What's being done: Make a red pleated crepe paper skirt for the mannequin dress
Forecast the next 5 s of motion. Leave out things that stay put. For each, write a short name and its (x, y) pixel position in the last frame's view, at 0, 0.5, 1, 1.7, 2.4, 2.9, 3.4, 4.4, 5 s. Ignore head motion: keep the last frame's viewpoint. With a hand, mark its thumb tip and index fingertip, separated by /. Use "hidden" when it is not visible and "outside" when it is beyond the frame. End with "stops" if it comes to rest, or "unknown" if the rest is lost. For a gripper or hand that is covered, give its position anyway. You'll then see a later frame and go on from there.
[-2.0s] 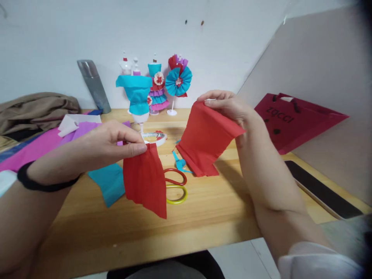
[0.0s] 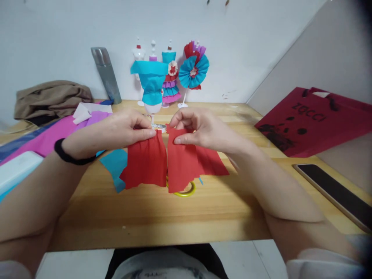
red crepe paper sheet: (191, 161) (189, 162) (187, 161) (187, 163) (188, 162) (188, 162) (187, 162) (184, 162) (183, 163)
left hand: (157, 135)/(138, 142) (159, 137)/(138, 141) (159, 138)/(144, 146) (159, 139)/(142, 144) (160, 138)/(142, 144) (160, 138)/(144, 144) (161, 139)/(145, 145) (160, 132)/(151, 142) (161, 133)/(151, 143)
right hand: (172, 143)/(174, 131) (169, 146)/(171, 132) (169, 143)/(171, 134) (168, 141)/(172, 133) (169, 139)/(170, 135) (170, 137)/(168, 134) (169, 137)/(168, 135) (172, 132)/(174, 128) (171, 136)/(178, 142)

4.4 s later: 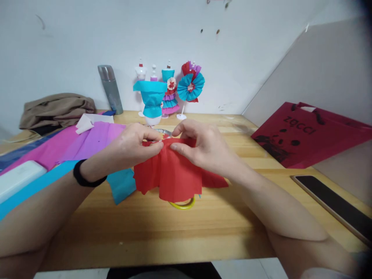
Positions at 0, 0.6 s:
right hand: (171, 144)/(173, 140) (171, 148)/(177, 153)

